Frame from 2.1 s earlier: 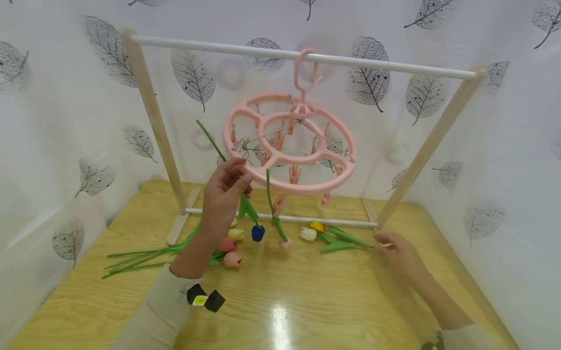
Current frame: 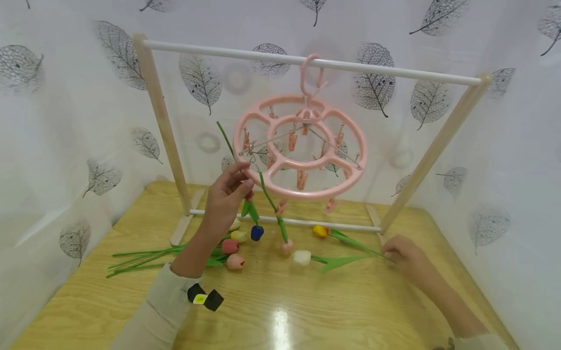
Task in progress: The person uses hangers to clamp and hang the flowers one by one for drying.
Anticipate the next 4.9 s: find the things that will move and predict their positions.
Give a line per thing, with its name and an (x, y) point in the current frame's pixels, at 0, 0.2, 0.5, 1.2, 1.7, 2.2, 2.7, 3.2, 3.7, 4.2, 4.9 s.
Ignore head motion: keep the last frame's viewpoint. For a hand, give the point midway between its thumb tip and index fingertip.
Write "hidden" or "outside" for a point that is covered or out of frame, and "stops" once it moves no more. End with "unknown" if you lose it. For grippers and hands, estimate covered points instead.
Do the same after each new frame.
white tulip: (344, 260) (337, 266) (318, 268) (294, 251) (293, 247) (296, 247) (298, 232) (311, 239) (314, 241) (304, 235) (299, 233)
left hand: (251, 172) (247, 173) (250, 200) (301, 250) (298, 249) (300, 249) (297, 237) (308, 245) (309, 247) (303, 241) (301, 239)
right hand: (383, 254) (376, 257) (360, 257) (323, 246) (317, 237) (314, 232) (330, 216) (317, 218) (321, 218) (352, 201) (364, 164)

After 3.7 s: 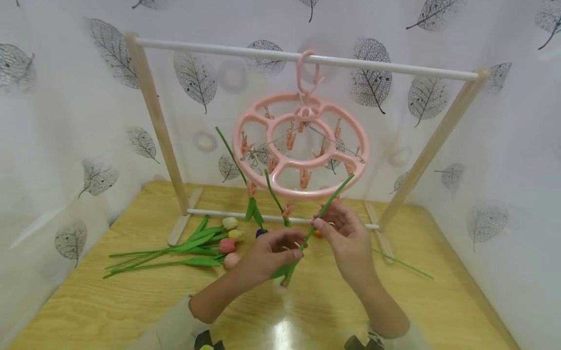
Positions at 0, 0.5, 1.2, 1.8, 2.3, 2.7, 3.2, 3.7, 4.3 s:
white tulip: (306, 240) (299, 233) (298, 231) (294, 230) (291, 225) (289, 223) (287, 222) (284, 220) (280, 218)
left hand: (306, 245) (299, 240) (297, 237) (294, 235) (291, 231) (290, 229) (287, 226) (284, 224) (282, 220)
right hand: (317, 216) (349, 199) (360, 161) (341, 181) (322, 191) (316, 191) (322, 190) (310, 215) (290, 210)

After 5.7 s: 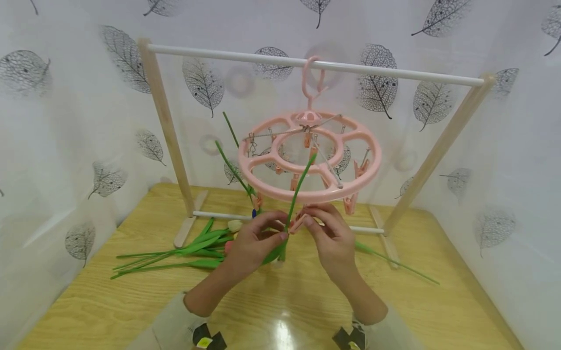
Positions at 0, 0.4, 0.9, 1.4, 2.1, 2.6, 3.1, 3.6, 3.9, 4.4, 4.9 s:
left hand: (289, 228) (290, 229) (291, 230) (280, 215) (272, 189) (283, 193) (285, 197) (281, 196) (278, 194) stops
right hand: (303, 218) (302, 219) (301, 216) (301, 215) (301, 214) (325, 225) (377, 240) (396, 257) (402, 266) (404, 268) (410, 269)

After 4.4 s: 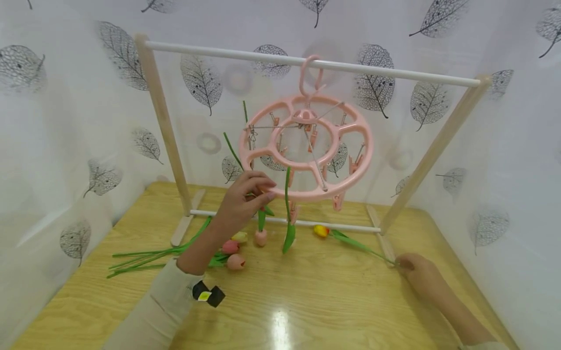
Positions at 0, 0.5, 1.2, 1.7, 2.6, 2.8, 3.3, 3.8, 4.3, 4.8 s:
yellow-orange tulip: (364, 248) (362, 252) (333, 270) (301, 268) (290, 260) (290, 260) (289, 255) (296, 250) (295, 244) (299, 244)
left hand: (274, 193) (273, 192) (277, 220) (300, 244) (303, 255) (301, 256) (300, 254) (305, 250) (302, 241) (304, 243)
right hand: (400, 267) (406, 268) (380, 270) (350, 258) (324, 243) (324, 242) (320, 233) (353, 207) (309, 220) (312, 219)

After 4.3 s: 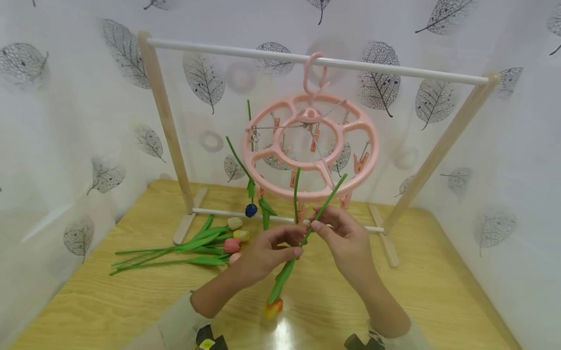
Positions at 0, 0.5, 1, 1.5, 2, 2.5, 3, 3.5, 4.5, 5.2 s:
yellow-orange tulip: (300, 248) (302, 247) (302, 247) (301, 242) (301, 244) (301, 241) (292, 231) stops
left hand: (305, 242) (307, 243) (307, 243) (305, 241) (305, 243) (304, 240) (296, 229) stops
right hand: (312, 220) (315, 219) (314, 220) (362, 185) (367, 174) (359, 184) (340, 194) (313, 197) (325, 194) (325, 203)

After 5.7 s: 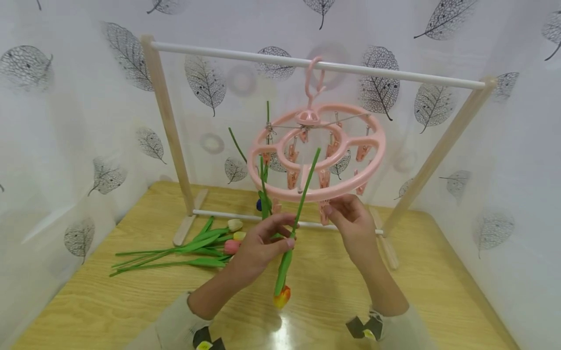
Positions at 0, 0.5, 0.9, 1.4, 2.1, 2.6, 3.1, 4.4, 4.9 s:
yellow-orange tulip: (294, 230) (291, 229) (292, 229) (293, 231) (293, 230) (296, 231) (299, 225) (295, 219) (295, 219)
left hand: (297, 230) (294, 228) (294, 229) (295, 231) (294, 231) (294, 229) (283, 218) (277, 192) (267, 184)
right hand: (327, 205) (316, 209) (312, 210) (307, 212) (305, 214) (304, 213) (309, 210) (352, 197) (361, 178)

